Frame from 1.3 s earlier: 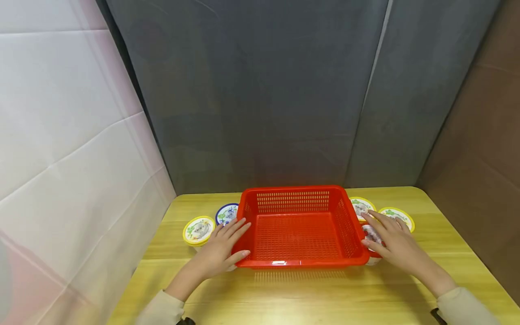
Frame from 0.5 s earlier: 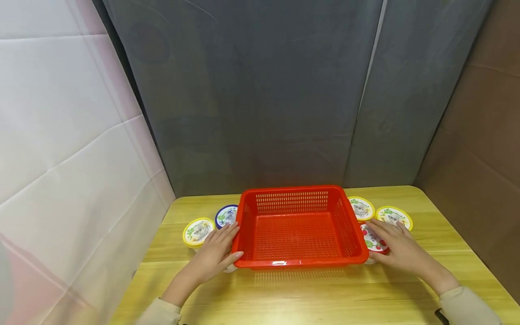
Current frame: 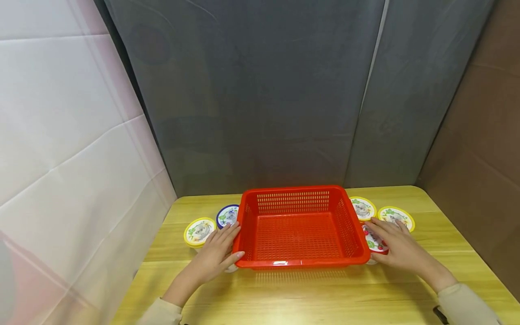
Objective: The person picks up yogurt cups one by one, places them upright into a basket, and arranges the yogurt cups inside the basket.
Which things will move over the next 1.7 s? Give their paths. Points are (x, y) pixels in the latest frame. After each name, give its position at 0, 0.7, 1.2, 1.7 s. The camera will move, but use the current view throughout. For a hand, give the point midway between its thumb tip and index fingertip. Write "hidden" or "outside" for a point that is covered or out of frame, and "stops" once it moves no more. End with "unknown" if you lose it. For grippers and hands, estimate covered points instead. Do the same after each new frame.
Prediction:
red-lidded yogurt cup: (375, 241) (379, 242) (385, 238) (390, 222)
right hand: (353, 238) (358, 238) (367, 233) (373, 217)

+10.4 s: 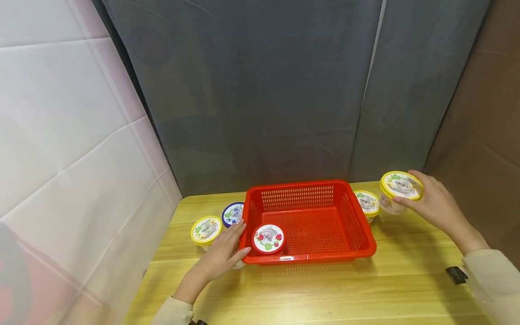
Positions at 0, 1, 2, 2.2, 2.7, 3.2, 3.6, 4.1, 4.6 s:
yellow-lidded yogurt cup: (400, 190) (334, 199) (309, 225) (307, 228) (304, 234) stops
right hand: (387, 185) (323, 196) (296, 223) (294, 226) (292, 233) (291, 234) (292, 233) (293, 229) (298, 226)

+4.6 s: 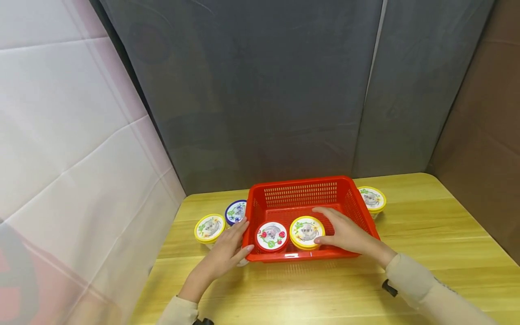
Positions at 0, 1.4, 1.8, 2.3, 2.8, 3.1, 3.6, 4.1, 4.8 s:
yellow-lidded yogurt cup: (371, 201) (371, 201) (371, 201) (370, 200) (370, 201) (369, 201) (375, 200) (380, 193) (382, 181)
right hand: (301, 224) (357, 183) (360, 189) (358, 197) (357, 199) (358, 199) (363, 196) (369, 188) (370, 177)

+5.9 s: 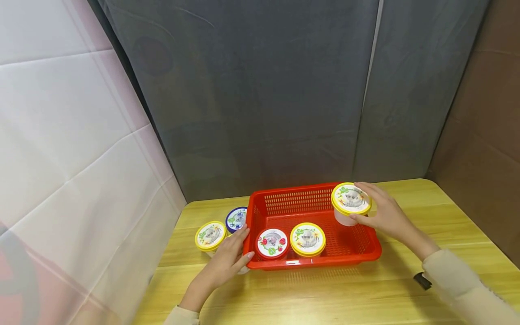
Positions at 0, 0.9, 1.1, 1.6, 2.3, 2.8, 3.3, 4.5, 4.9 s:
yellow-lidded yogurt cup: (350, 203) (345, 230) (345, 233) stops
right hand: (340, 201) (334, 226) (334, 228) (333, 229) (333, 232) (333, 232) (334, 232) (340, 230) unknown

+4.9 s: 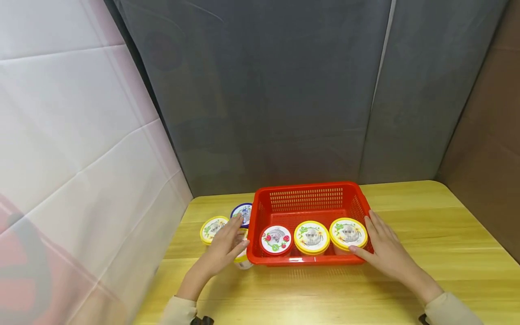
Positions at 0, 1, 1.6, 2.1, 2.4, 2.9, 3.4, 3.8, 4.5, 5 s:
yellow-lidded yogurt cup: (214, 231) (214, 231) (214, 231) (218, 232) (216, 232) (208, 219) (211, 214) (219, 204) (243, 192) (259, 192)
left hand: (235, 229) (206, 229) (203, 230) (204, 231) (201, 230) (192, 217) (196, 212) (202, 202) (226, 189) (243, 189)

